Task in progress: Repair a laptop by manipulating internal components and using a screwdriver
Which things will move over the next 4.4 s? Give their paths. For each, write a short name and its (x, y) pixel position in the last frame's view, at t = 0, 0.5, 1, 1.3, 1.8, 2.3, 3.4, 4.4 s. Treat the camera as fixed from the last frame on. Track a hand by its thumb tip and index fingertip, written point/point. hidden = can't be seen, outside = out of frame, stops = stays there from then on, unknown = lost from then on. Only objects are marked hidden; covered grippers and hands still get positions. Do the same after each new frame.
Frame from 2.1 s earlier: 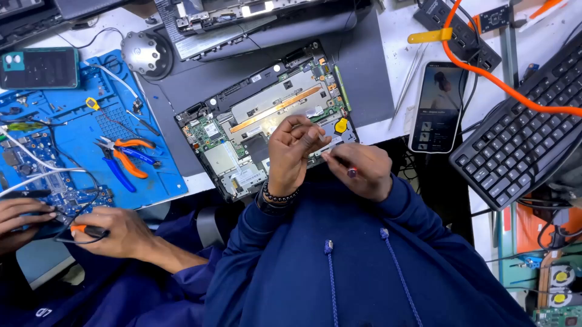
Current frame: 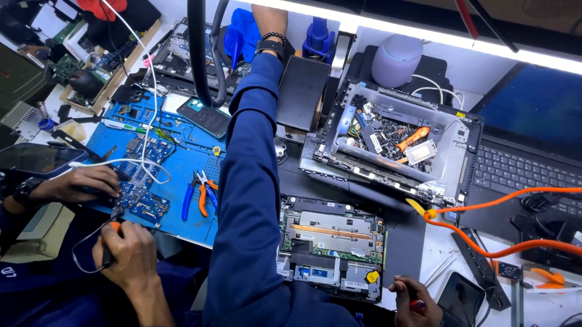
red-handled screwdriver: (416, 305) (418, 304) (423, 316) outside (416, 307) (414, 300) (420, 298) (453, 321)
right hand: (398, 278)/(397, 276) (400, 276)/(400, 273) (406, 290)/(406, 278) (426, 305)/(421, 301) (418, 282)/(410, 276) (428, 277)/(404, 268) (455, 290)/(434, 269) outside/(484, 307)

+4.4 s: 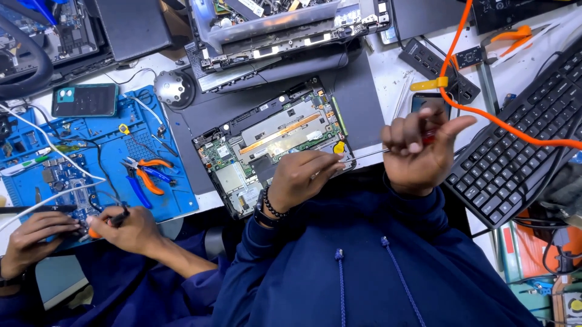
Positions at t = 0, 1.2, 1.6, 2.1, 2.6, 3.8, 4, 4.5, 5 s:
red-handled screwdriver: (400, 146) (408, 153) (400, 153) (392, 151) (382, 151) (368, 146) (372, 143) stops
left hand: (341, 166)/(342, 157) (360, 171)/(365, 169) (365, 171)/(370, 166) (364, 169)/(370, 161) (362, 167)/(366, 159) (353, 159)/(353, 150) (357, 163)/(357, 147) (352, 160)/(354, 152) (356, 165)/(358, 153)
right hand: (468, 123)/(423, 114) (443, 132)/(441, 134) (427, 135)/(424, 136) (415, 136)/(408, 139) (404, 134)/(395, 138) (378, 147)/(384, 122) (389, 140)/(391, 113) (373, 137)/(380, 107) (373, 132)/(385, 106)

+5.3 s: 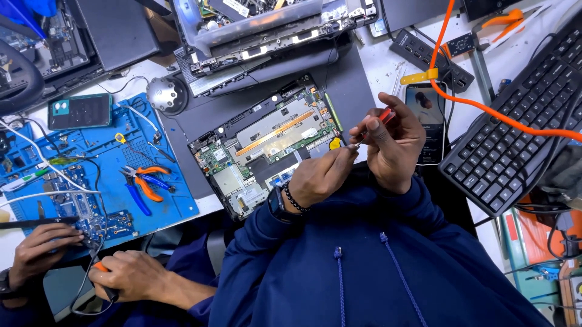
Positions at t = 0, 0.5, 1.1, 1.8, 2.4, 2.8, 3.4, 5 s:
red-handled screwdriver: (368, 130) (373, 127) (374, 127) (375, 127) (371, 133) (373, 143) (362, 152) (319, 142)
left hand: (353, 158)/(354, 147) (357, 152)/(353, 148) (349, 139)/(348, 137) (350, 142)/(344, 133) (345, 147)/(349, 143) (339, 154)/(344, 151) (357, 212)/(368, 204) (296, 171)/(287, 161)
right hand: (370, 121)/(382, 97) (374, 115)/(388, 93) (382, 118)/(398, 100) (389, 117)/(401, 99) (383, 126)/(397, 112) (385, 150)/(386, 117) (385, 162)/(388, 140) (321, 144)/(322, 127)

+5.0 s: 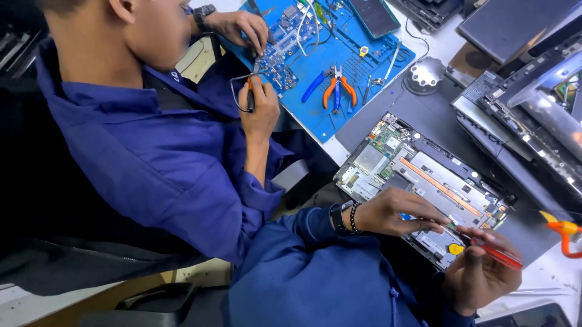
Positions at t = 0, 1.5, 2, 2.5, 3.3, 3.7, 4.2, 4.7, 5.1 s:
red-handled screwdriver: (473, 243) hidden hidden (482, 217) (497, 263) (514, 277) (504, 279) (495, 297) (499, 294)
left hand: (438, 233)/(449, 222) (252, 74)/(251, 74) (366, 159)/(376, 156) (448, 221)/(453, 213) (468, 254)/(474, 254) (469, 256)/(479, 256) (462, 256)/(469, 253) (454, 268)/(458, 268) (451, 271)/(457, 272)

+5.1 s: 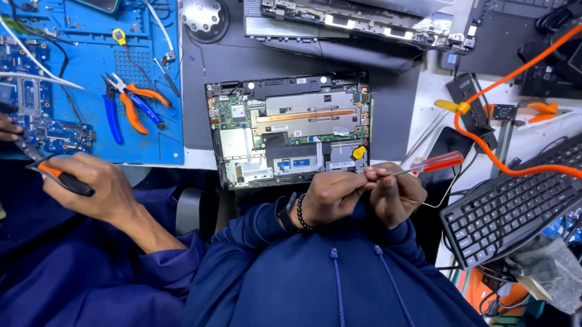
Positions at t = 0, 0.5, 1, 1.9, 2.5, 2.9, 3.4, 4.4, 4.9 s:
red-handled screwdriver: (411, 170) (404, 166) (406, 176) (418, 175) (421, 183) (373, 163) (394, 139) (384, 131) (385, 130)
left hand: (369, 186)/(372, 183) (372, 181)/(372, 178) (362, 179)/(369, 182) (361, 192)/(360, 184) (262, 143)/(259, 135) (227, 137)/(208, 123) (224, 129)/(208, 118) (218, 119)/(209, 109) (224, 130)/(233, 104)
right hand: (391, 178)/(381, 173) (376, 176)/(375, 166) (392, 179)/(386, 179) (394, 184)/(392, 171) (431, 180)/(430, 164) (373, 163)/(364, 156) (392, 133)/(381, 135) (384, 122)/(373, 126) (384, 126)/(373, 128)

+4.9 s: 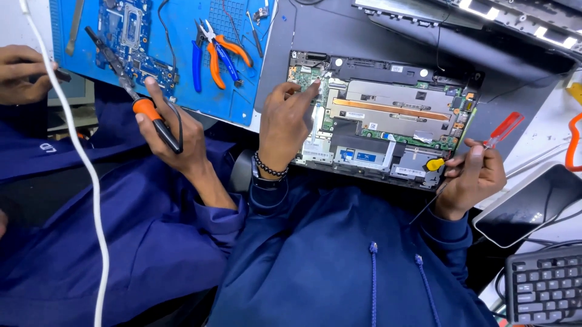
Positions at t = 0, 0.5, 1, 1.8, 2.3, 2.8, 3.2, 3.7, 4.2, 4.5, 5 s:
red-handled screwdriver: (480, 151) (480, 158) (477, 159) (478, 158) (482, 153) (480, 158) (482, 160) (482, 163) (490, 167) (485, 167) (488, 162)
left hand: (299, 106)/(317, 81) (300, 113)/(325, 87) (299, 112)/(324, 88) (295, 118)/(321, 89) (302, 112)/(324, 82) (304, 119)/(318, 106) (322, 125)/(322, 107) (365, 138)/(378, 122) (367, 137)/(394, 131) (381, 144)/(406, 139) (449, 151)/(450, 143)
right hand: (482, 146)/(465, 144) (481, 152)/(463, 149) (479, 153)/(462, 150) (479, 153)/(463, 149) (486, 147)/(469, 142) (481, 151)/(466, 147) (480, 156)/(463, 151) (482, 160)/(467, 153) (485, 165)/(472, 157) (483, 162)/(470, 155) (485, 158)/(472, 151)

